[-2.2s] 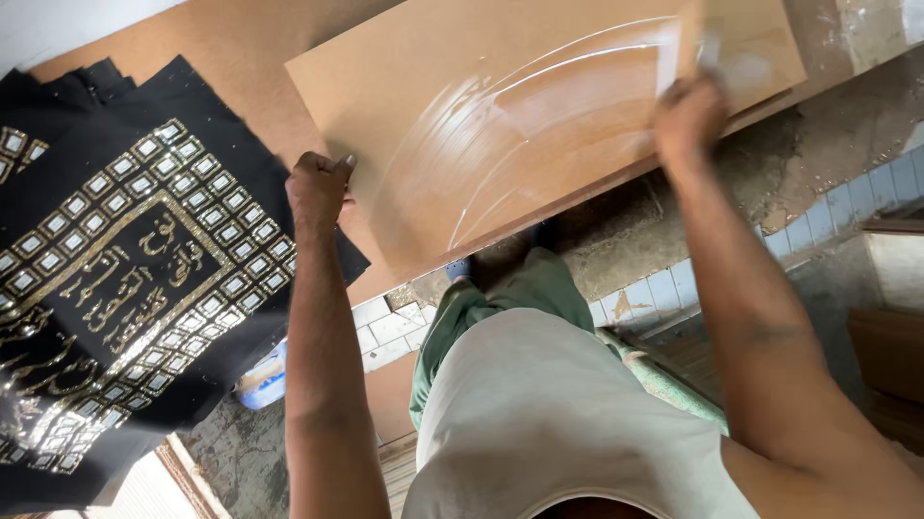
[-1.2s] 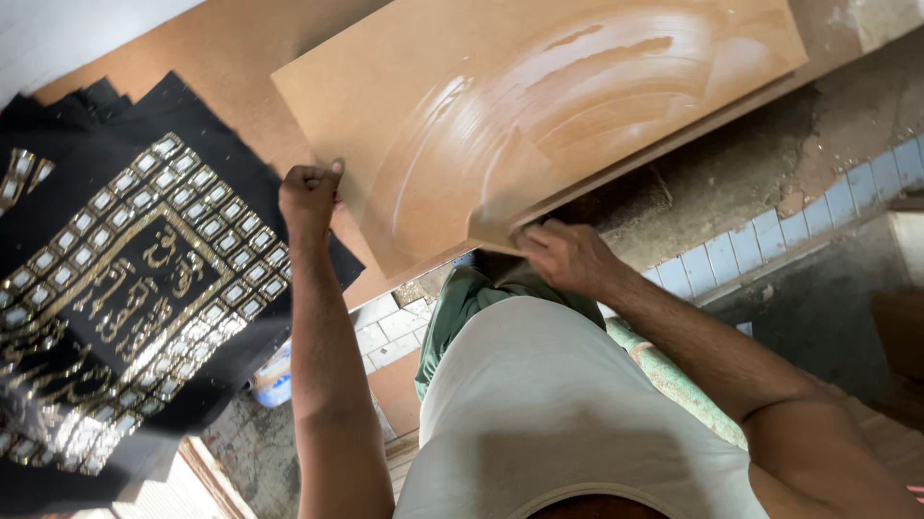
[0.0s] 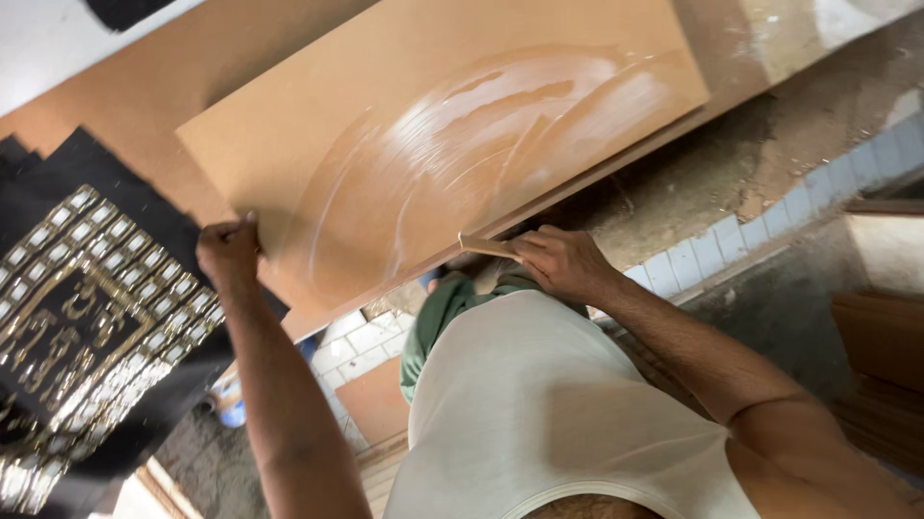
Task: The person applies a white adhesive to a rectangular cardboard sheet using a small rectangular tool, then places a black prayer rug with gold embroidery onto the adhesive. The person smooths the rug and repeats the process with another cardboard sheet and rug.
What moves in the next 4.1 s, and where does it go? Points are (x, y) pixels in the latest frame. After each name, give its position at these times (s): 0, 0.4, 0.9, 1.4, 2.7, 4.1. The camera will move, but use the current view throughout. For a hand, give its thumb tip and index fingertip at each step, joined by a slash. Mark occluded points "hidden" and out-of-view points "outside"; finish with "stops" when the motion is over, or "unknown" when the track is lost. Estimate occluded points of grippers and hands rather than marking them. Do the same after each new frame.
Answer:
rectangular brown cardboard sheet: (445, 127) (432, 151) (406, 180) (414, 174) outside (533, 75)
small rectangular glue spreader: (491, 247) (409, 304) (376, 266) (327, 325) outside (615, 186)
left hand: (253, 212)/(241, 223) (224, 228)/(216, 244) (225, 249)/(217, 263) (236, 247)/(229, 257) (429, 199)/(425, 197) (491, 174)/(477, 137)
right hand: (530, 254)/(523, 243) (442, 302)/(416, 293) (396, 294)/(399, 288) (355, 339)/(350, 330) (897, 24)/(920, 3) (633, 203)/(616, 187)

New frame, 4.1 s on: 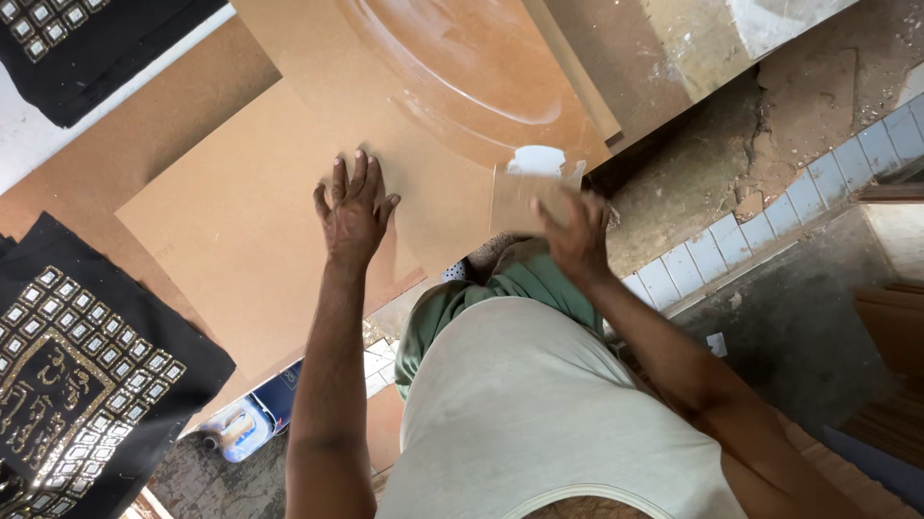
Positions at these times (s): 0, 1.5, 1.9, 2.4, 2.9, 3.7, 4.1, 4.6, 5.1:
rectangular brown cardboard sheet: (426, 87) (441, 137) (434, 133) (444, 123) (453, 105) (437, 86) (377, 179) (395, 149) (386, 140)
small rectangular glue spreader: (531, 202) (408, 273) (427, 278) (583, 264) (542, 264) (596, 247) (638, 159) (626, 110) (602, 102)
left hand: (397, 200)/(374, 161) (370, 193)/(372, 168) (370, 195)/(371, 167) (422, 232)/(414, 198) (441, 312)/(412, 244) (370, 138)/(361, 140) (412, 285)/(420, 282) (314, 341)/(237, 308) (309, 342)/(233, 319)
right hand: (556, 219)/(531, 204) (440, 285)/(433, 275) (461, 297)/(453, 286) (594, 278)/(581, 263) (558, 279)/(543, 262) (613, 266)/(603, 247) (660, 168)/(651, 154) (642, 116)/(635, 104) (620, 105)/(613, 94)

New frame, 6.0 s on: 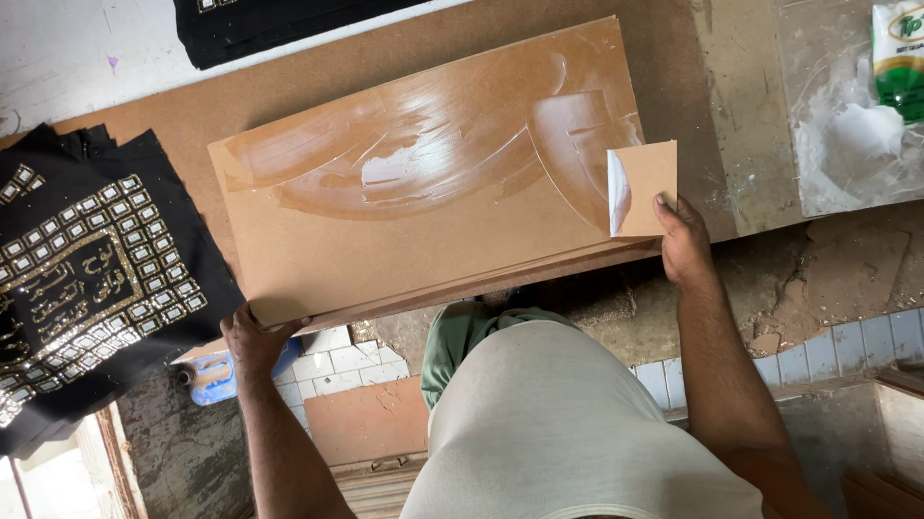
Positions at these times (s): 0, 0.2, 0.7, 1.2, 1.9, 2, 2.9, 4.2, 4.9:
small rectangular glue spreader: (642, 189) (651, 192) (643, 195) (636, 189) (541, 276) (533, 292) (395, 303) (333, 286) (287, 325)
left hand: (310, 321)/(252, 304) (311, 331)/(255, 303) (296, 321)/(255, 307) (290, 317)/(255, 301) stops
right hand: (661, 198)/(655, 186) (669, 204)/(661, 191) (663, 204)/(655, 193) (655, 199)/(647, 187) (565, 287)/(548, 270) (557, 307)/(539, 292) (430, 309)/(423, 302) (360, 293)/(360, 286) (319, 322)/(318, 316)

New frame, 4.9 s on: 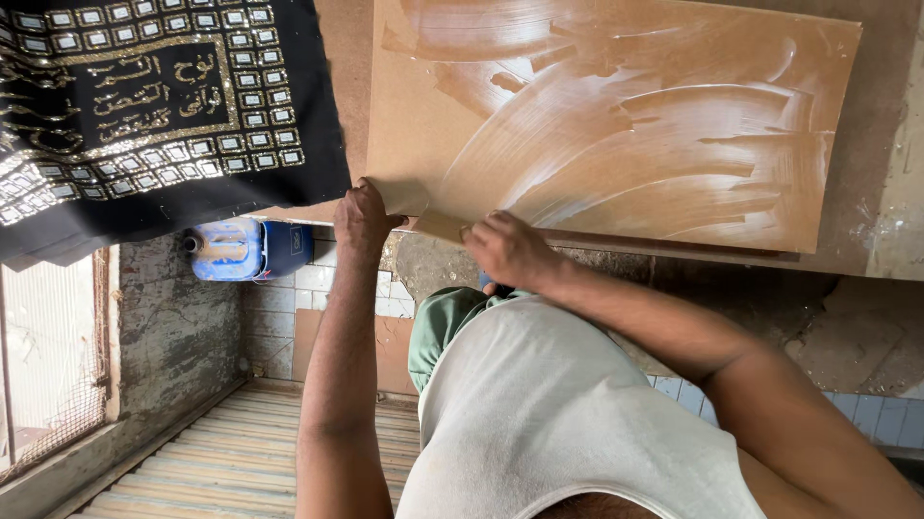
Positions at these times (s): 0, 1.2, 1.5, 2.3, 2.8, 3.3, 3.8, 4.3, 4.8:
rectangular brown cardboard sheet: (606, 115) (580, 123) (582, 126) (537, 132) (537, 132) (590, 139) (597, 165) (598, 152) (608, 154)
small rectangular glue spreader: (442, 226) (853, 86) (563, 190) outside outside (680, 239) (435, 207) (383, 195) (354, 185)
left hand: (407, 223)/(366, 199) (403, 227)/(363, 201) (400, 225)/(368, 206) (548, 309)/(511, 290) (473, 227)/(462, 247) (373, 112)/(375, 112) (372, 122)/(370, 122) stops
right hand: (478, 234)/(478, 228) (804, 118)/(801, 114) (597, 214)/(602, 212) outside outside (671, 264)/(674, 246) (445, 239)/(436, 212) (403, 231)/(403, 222) (380, 223)/(374, 204)

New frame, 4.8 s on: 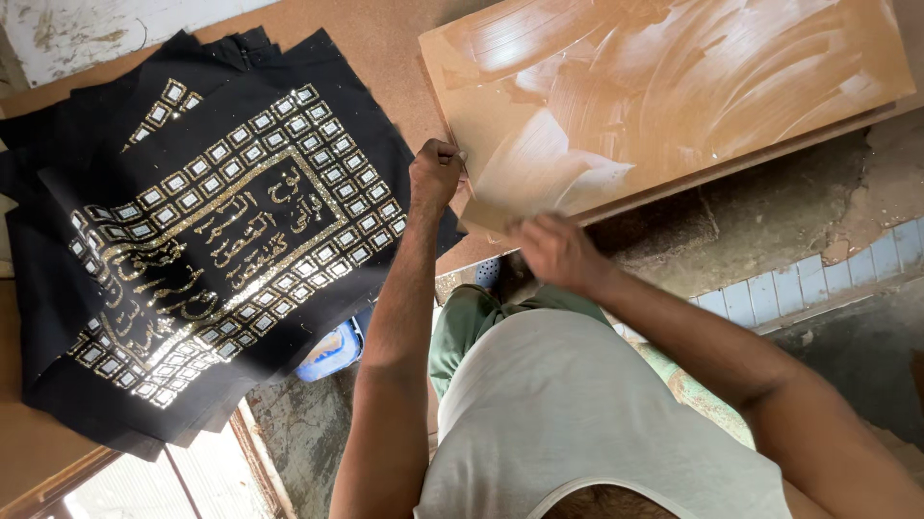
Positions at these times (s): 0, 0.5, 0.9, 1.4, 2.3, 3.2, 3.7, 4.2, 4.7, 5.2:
rectangular brown cardboard sheet: (664, 87) (658, 83) (649, 87) (676, 21) (671, 41) (660, 79) (664, 63) (712, 71) (735, 61) (679, 51)
small rectangular glue spreader: (491, 215) (653, 200) (811, 214) outside outside (729, 190) (706, 199) (890, 213) outside outside
left hand: (462, 153)/(457, 153) (468, 129)/(448, 135) (451, 126)/(449, 138) (641, 86)/(598, 54) (677, 143)/(669, 139) (617, 105)/(608, 108) (617, 105)/(608, 110) (747, 202)/(739, 208) (600, 223)/(541, 166) (550, 231)/(493, 198)
right hand: (531, 238)/(519, 223) (668, 224)/(658, 214) (811, 236)/(810, 224) outside outside/(922, 124) (753, 215)/(749, 206) (731, 221)/(727, 216) (901, 236)/(872, 221) outside outside

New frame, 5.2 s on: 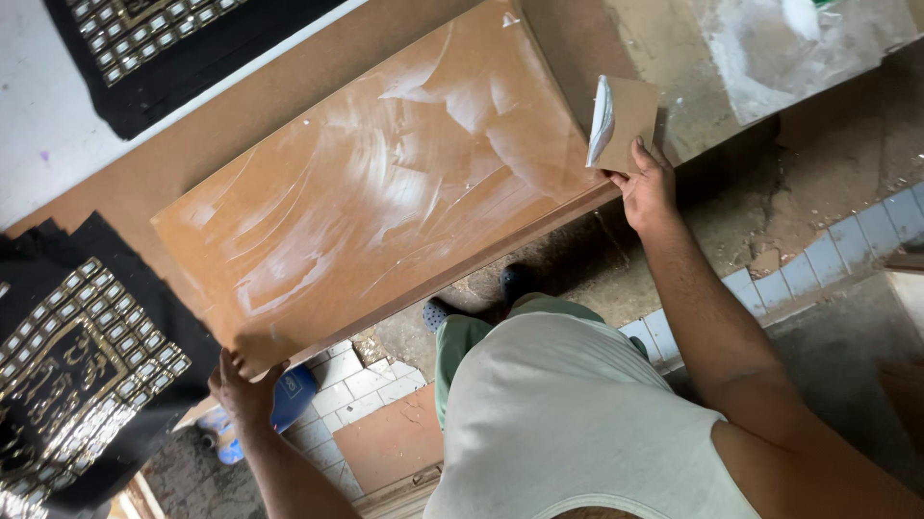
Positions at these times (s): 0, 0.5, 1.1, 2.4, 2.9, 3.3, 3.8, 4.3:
rectangular brown cardboard sheet: (378, 187) (377, 192) (376, 187) (342, 203) stops
small rectangular glue spreader: (624, 125) (728, 122) (728, 122) hidden hidden hidden hidden hidden
black gold-embroidered cloth: (65, 375) (65, 375) (65, 375) (87, 367) (81, 369) (84, 371) (90, 365) (66, 389)
left hand: (288, 364)/(223, 348) (285, 361)/(219, 347) (287, 357)/(227, 339) (210, 361)/(195, 362) (110, 380)/(109, 383) (144, 386)/(142, 376) (143, 377)/(139, 384) (45, 418)/(67, 438)
right hand: (639, 137)/(634, 123) (661, 155)/(662, 154) (591, 195)/(607, 182) (540, 242)/(542, 235) (452, 241)/(446, 230) (393, 270)/(382, 260) (402, 267)/(391, 258) (339, 277)/(332, 272)

